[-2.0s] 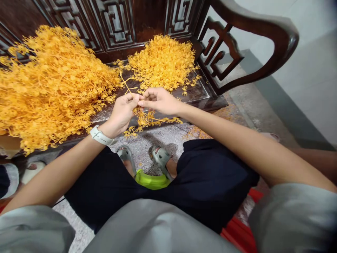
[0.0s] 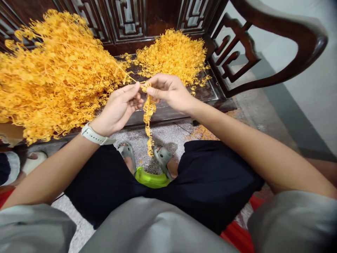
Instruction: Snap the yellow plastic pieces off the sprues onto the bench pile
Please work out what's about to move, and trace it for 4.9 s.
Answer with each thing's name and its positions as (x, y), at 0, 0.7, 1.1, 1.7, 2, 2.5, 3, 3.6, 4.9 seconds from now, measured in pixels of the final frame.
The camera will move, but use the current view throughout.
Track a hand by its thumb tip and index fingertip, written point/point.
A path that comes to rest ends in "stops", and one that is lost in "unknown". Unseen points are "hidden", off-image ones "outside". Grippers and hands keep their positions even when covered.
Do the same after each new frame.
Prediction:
yellow plastic branched sprue: (148, 105) (142, 111) (141, 113) (132, 112) (140, 113) (140, 113) (99, 114) (132, 110) (132, 110)
left hand: (142, 83)/(141, 91) (144, 82)/(136, 101) (146, 78)/(136, 99) (134, 80)/(130, 100) (132, 77)/(130, 91) (135, 70)/(128, 90) (82, 60)/(86, 75) (122, 62)/(121, 80) (128, 74)/(120, 80)
right hand: (144, 91)/(148, 93) (146, 91)/(153, 98) (145, 98)/(154, 104) (177, 86)/(182, 82) (163, 84)/(166, 86) (141, 94)/(149, 99) (171, 93)/(176, 92) (138, 100)/(142, 101) (138, 101)/(139, 99)

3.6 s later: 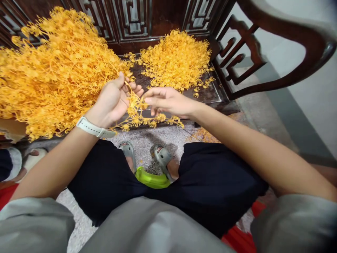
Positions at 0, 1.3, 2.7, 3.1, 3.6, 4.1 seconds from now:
yellow plastic branched sprue: (137, 110) (137, 109) (140, 113) (135, 121) (135, 110) (141, 101)
left hand: (129, 60)/(127, 79) (134, 73)/(126, 79) (147, 113)/(138, 111) (141, 114)/(133, 115) (135, 90)/(128, 91) (135, 77)/(135, 80)
right hand: (144, 100)/(147, 101) (143, 100)/(143, 99) (152, 104)/(159, 103) (172, 86)/(180, 88) (173, 90)/(173, 90) (176, 80)/(178, 80)

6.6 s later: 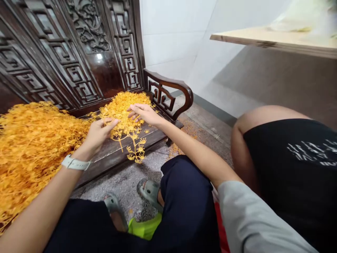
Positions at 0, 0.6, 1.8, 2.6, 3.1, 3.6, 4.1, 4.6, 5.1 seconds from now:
yellow plastic branched sprue: (129, 138) (131, 140) (125, 132) (116, 141) (101, 149) (115, 145) (105, 142) (113, 150) (114, 158)
left hand: (121, 122)/(116, 125) (123, 122)/(122, 127) (109, 130)/(108, 130) (118, 129)/(119, 129) (113, 138)/(105, 148) (117, 138)/(110, 144) (99, 123)/(102, 127) (111, 131)/(109, 140) (118, 138)/(119, 145)
right hand: (127, 108)/(128, 115) (124, 112)/(132, 115) (120, 119)/(125, 118) (116, 126)/(117, 127) (145, 108)/(148, 114) (134, 106)/(134, 110) (122, 131)/(129, 134) (122, 117)/(124, 124) (121, 125)/(124, 126)

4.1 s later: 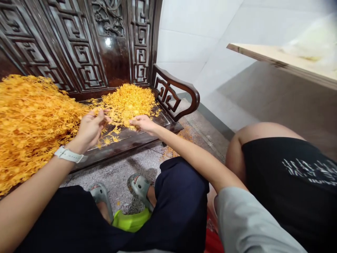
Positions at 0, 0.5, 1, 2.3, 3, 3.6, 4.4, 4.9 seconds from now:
yellow plastic branched sprue: (110, 130) (117, 140) (116, 148) (115, 153) (111, 155) (114, 143) (113, 155) (116, 153)
left hand: (107, 110)/(108, 114) (119, 120)/(114, 129) (125, 128)/(123, 136) (111, 124)/(110, 147) (111, 127)/(114, 132) (116, 127)/(112, 128) (118, 134)/(119, 138) (123, 134)/(119, 142)
right hand: (126, 123)/(133, 127) (130, 108)/(130, 115) (128, 116)/(131, 118) (112, 135)/(117, 132) (132, 112)/(135, 111) (111, 125)/(117, 124) (110, 134)/(118, 136) (110, 133)/(114, 131)

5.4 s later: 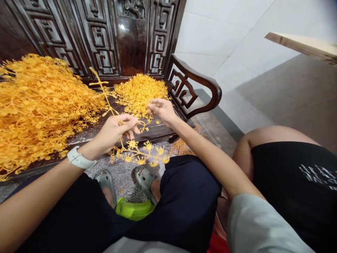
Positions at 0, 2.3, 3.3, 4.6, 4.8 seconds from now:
yellow plastic branched sprue: (129, 137) (125, 120) (121, 135) (125, 135) (123, 140)
right hand: (147, 105)/(148, 103) (126, 101)/(133, 106) (144, 98)/(147, 97) (154, 104)/(156, 110) (148, 106)/(149, 109)

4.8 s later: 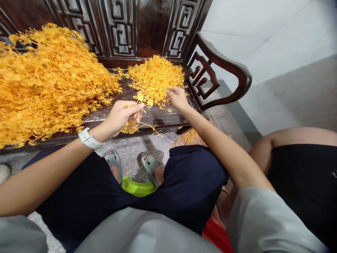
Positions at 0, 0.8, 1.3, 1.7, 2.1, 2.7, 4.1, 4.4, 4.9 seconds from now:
yellow plastic branched sprue: (138, 119) (139, 116) (137, 114) (140, 148) (138, 131) (143, 131) (144, 120) (140, 109) (143, 121)
left hand: (146, 106)/(136, 119) (141, 107)/(135, 115) (138, 108)/(130, 116) (160, 136)/(146, 143) (153, 122)/(137, 130) (151, 115)/(134, 125) (145, 102)/(143, 109) (148, 110)/(140, 107) (155, 118)/(150, 121)
right hand: (164, 89)/(164, 93) (141, 93)/(149, 100) (136, 84)/(146, 94) (164, 74)/(171, 77) (155, 90)/(159, 87) (142, 88)/(152, 91) (155, 102)/(154, 97) (143, 88)/(153, 87) (166, 80)/(172, 77)

